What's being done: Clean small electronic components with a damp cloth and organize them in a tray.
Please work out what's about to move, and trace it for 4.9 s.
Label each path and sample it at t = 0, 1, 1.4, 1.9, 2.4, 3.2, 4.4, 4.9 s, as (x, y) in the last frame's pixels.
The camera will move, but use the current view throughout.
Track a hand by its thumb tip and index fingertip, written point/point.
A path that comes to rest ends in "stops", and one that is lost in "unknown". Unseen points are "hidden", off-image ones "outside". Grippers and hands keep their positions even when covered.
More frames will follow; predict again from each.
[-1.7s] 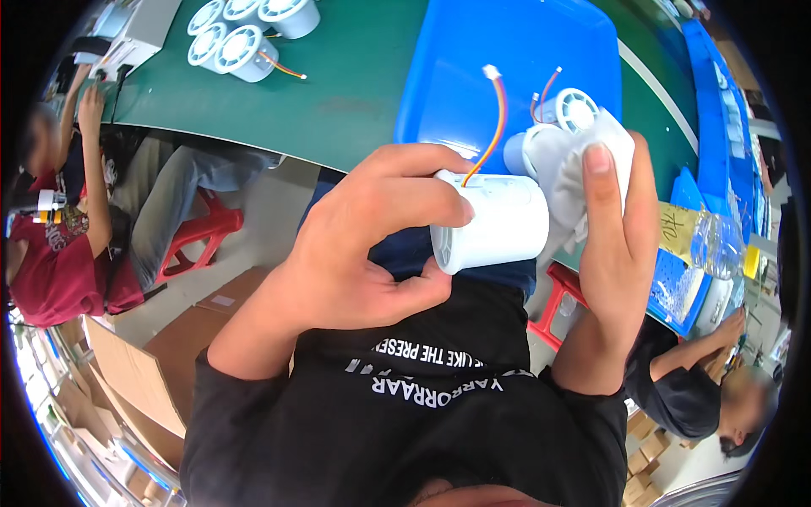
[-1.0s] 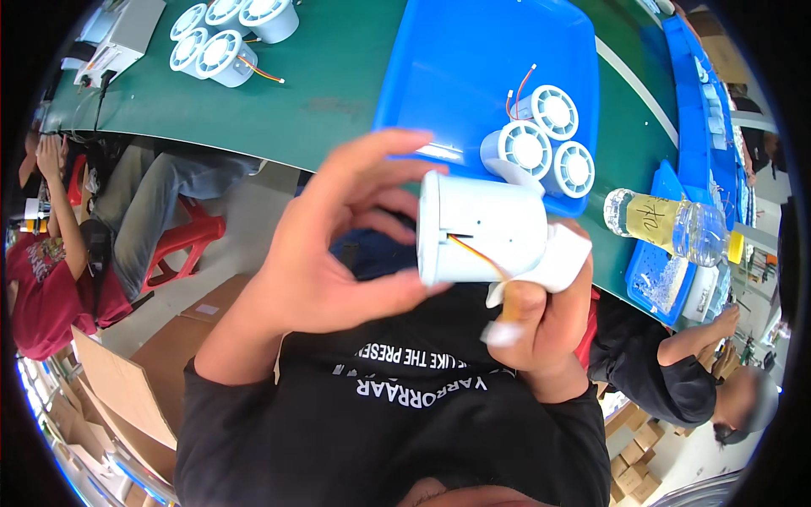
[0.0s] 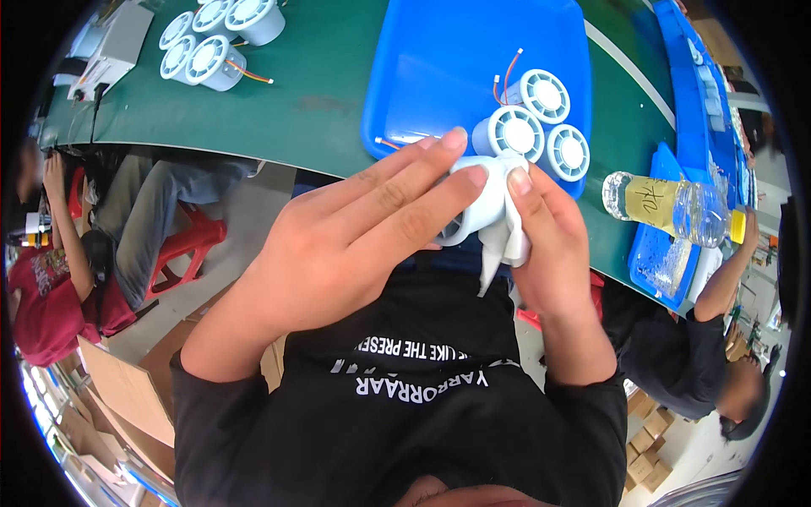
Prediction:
pale blue cylindrical fan with wire: (471, 199) (461, 172) (455, 176) (447, 206) (440, 185) (175, 121) stops
white cleaning cloth: (506, 222) (552, 190) (552, 218) (492, 178) (558, 216) (367, 369) (300, 381) (301, 302)
clear plastic bottle with yellow cap: (670, 208) (670, 208) (670, 208) (670, 208) (670, 208) (670, 208) (670, 208) (505, 212)
left hand: (423, 238)/(463, 160) (437, 228)/(409, 104) (424, 223)/(421, 122) (418, 237)/(419, 147) (399, 222)/(415, 152) (156, 304)/(131, 290) (250, 357)/(290, 313) (253, 264)/(310, 219)
right hand: (526, 171)/(485, 170) (610, 174)/(553, 129) (547, 222)/(549, 174) (495, 234)/(497, 153) (579, 219)/(570, 187) (364, 372)/(348, 366) (523, 230)/(543, 206) (470, 240)/(482, 213)

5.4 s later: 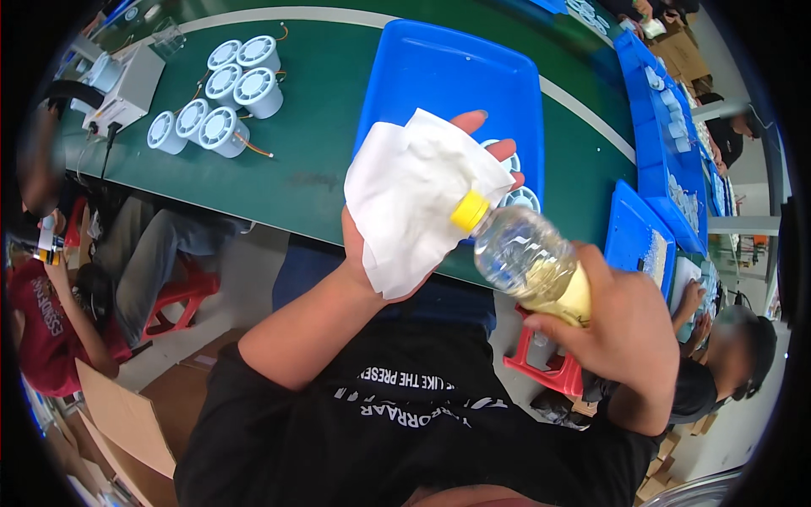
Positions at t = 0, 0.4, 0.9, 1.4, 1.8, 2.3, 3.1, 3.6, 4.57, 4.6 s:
white cleaning cloth: (416, 196) (422, 189) (421, 190) (425, 195) (429, 185) (412, 181) (403, 179) (404, 181) (438, 209) (445, 216)
clear plastic bottle with yellow cap: (530, 261) (527, 267) (517, 265) (518, 277) (548, 265) (570, 256) (643, 212) stops
left hand: (366, 131)/(476, 114) (364, 120)/(479, 106) (363, 121)/(479, 106) (371, 124)/(483, 115) (387, 121)/(486, 109) (379, 115)/(455, 99) (369, 122)/(433, 95) (371, 124)/(437, 98) (402, 134)/(480, 139) (417, 139)/(495, 154)
right hand: (537, 327)/(570, 258) (541, 335)/(573, 262) (535, 332)/(567, 258) (528, 343)/(563, 271) (546, 331)/(579, 264) (527, 310)/(551, 261) (604, 232)/(627, 215) (527, 261)/(538, 254) (535, 240)/(547, 232) (545, 238)/(556, 229)

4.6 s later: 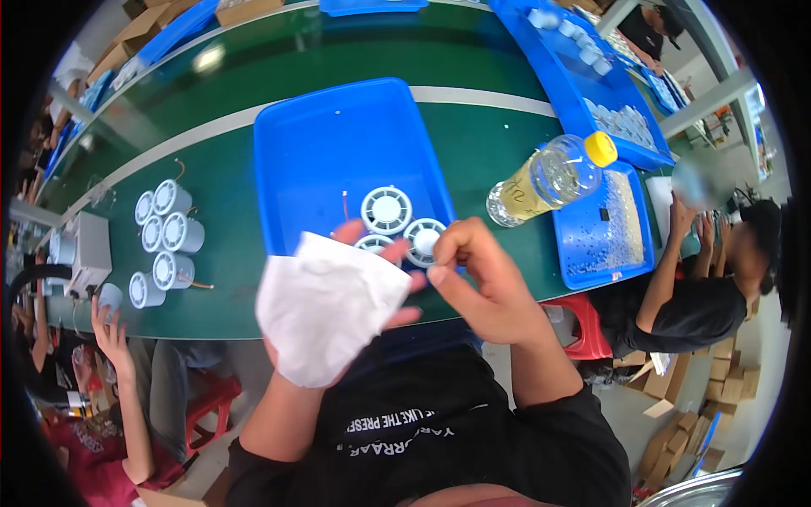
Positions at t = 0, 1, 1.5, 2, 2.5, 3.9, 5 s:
pale blue cylindrical fan with wire: (376, 247) (371, 266) (357, 292) (358, 300) (329, 319) (308, 348) (311, 355)
white cleaning cloth: (327, 305) (451, 300) (434, 282) (411, 293) (378, 337) (370, 298) (350, 320)
left hand: (271, 259)/(353, 223) (384, 289)/(379, 234) (353, 320)/(335, 266) (353, 338)/(312, 270) (321, 347)/(313, 284) (324, 345)/(304, 316) (331, 357)/(309, 331)
right hand: (431, 275)/(441, 260) (466, 274)/(432, 276) (429, 269)/(403, 281) (380, 296)/(370, 290) (378, 351)/(373, 334) (363, 309)/(350, 280) (357, 316)/(336, 298)

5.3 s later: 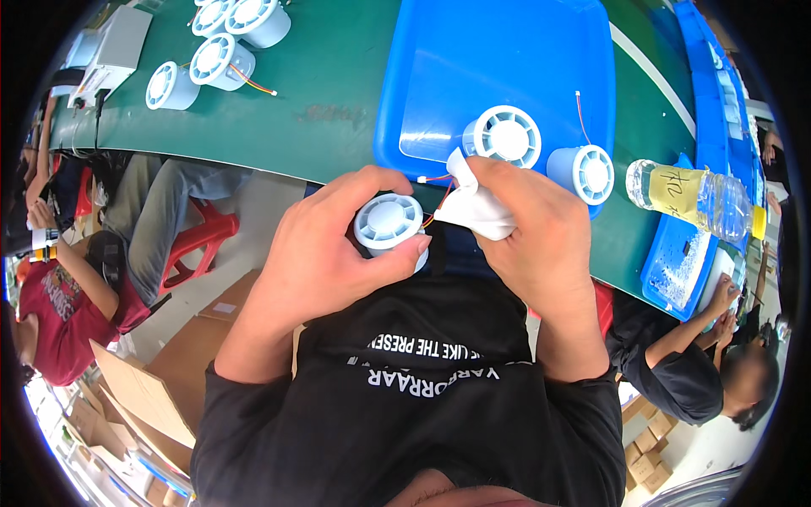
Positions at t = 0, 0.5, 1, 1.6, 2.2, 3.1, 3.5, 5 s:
pale blue cylindrical fan with wire: (392, 228) (389, 232) (401, 196) (454, 225) (421, 264) (430, 246) (470, 136) (490, 229)
white cleaning cloth: (471, 203) (465, 193) (557, 211) (582, 263) (447, 242) (423, 185) (455, 195) (582, 189)
left hand: (418, 244)/(400, 195) (416, 247)/(398, 199) (377, 245)/(378, 159) (440, 281)/(440, 172) (442, 301)/(414, 201) (444, 271)/(417, 166) (433, 238)/(406, 142) (464, 262)/(460, 198)
right hand: (473, 206)/(473, 166) (460, 202)/(461, 158) (588, 191)/(564, 187) (605, 244)/(589, 264) (425, 293)/(427, 229) (451, 252)/(452, 183) (444, 251)/(473, 187) (599, 183)/(575, 179)

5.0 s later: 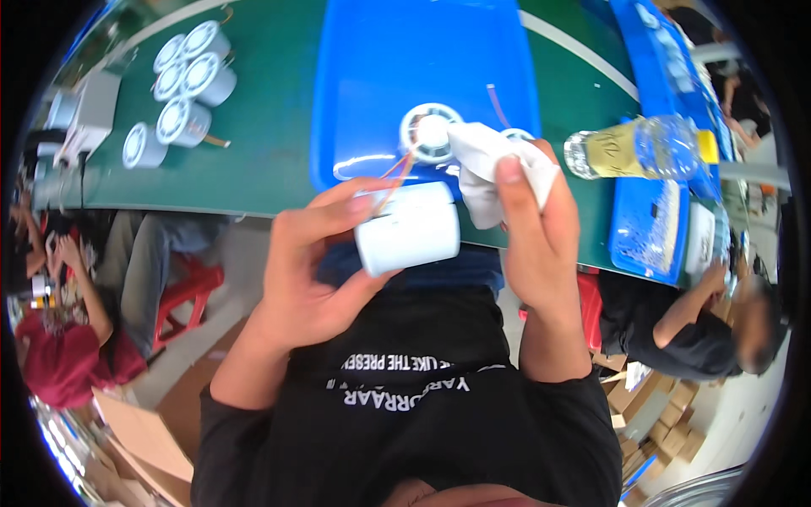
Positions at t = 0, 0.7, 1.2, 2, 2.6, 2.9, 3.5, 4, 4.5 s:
pale blue cylindrical fan with wire: (408, 228) (400, 234) (394, 228) (417, 209) (412, 218) (399, 208) (379, 205) (370, 211) (223, 53)
white cleaning cloth: (494, 171) (458, 221) (440, 222) (480, 196) (482, 217) (457, 212) (485, 167) (483, 165) (460, 196)
left hand: (398, 266)/(365, 205) (384, 268)/(373, 209) (367, 276)/(364, 182) (375, 275)/(345, 167) (361, 249)/(380, 188) (370, 244)/(370, 165) (361, 244)/(340, 163) (350, 250)/(331, 171) (242, 70)/(213, 33)
right hand: (506, 159)/(489, 165) (442, 257)/(437, 246) (457, 198)/(422, 211) (452, 233)/(447, 215) (454, 257)/(454, 215) (464, 186)/(430, 203) (509, 207)/(463, 154) (541, 151)/(483, 122) (515, 165)/(461, 156)

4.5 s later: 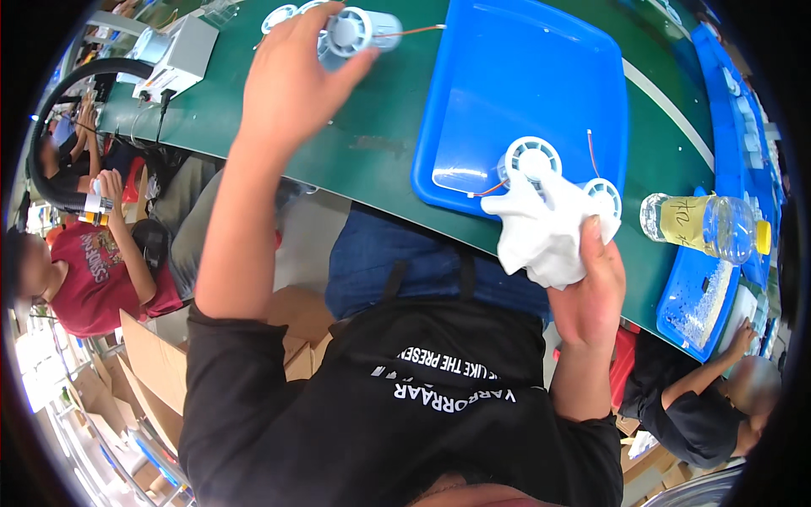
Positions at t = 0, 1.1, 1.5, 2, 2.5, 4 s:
pale blue cylindrical fan with wire: (530, 164) (525, 208) (497, 212) (459, 219) (520, 209) (485, 220)
white cleaning cloth: (547, 228) (595, 196) (478, 206) (479, 187) (552, 170) (533, 259)
left hand: (367, 51)/(342, 7) (507, 251)/(501, 160) (472, 270)/(461, 180) (468, 244)/(452, 167) (504, 262)/(484, 178) (469, 265)/(453, 166)
right hand: (603, 214)/(556, 191) (632, 260)/(602, 187) (503, 253)/(486, 189) (469, 259)/(485, 199) (532, 193)/(542, 179) (573, 239)/(522, 220)

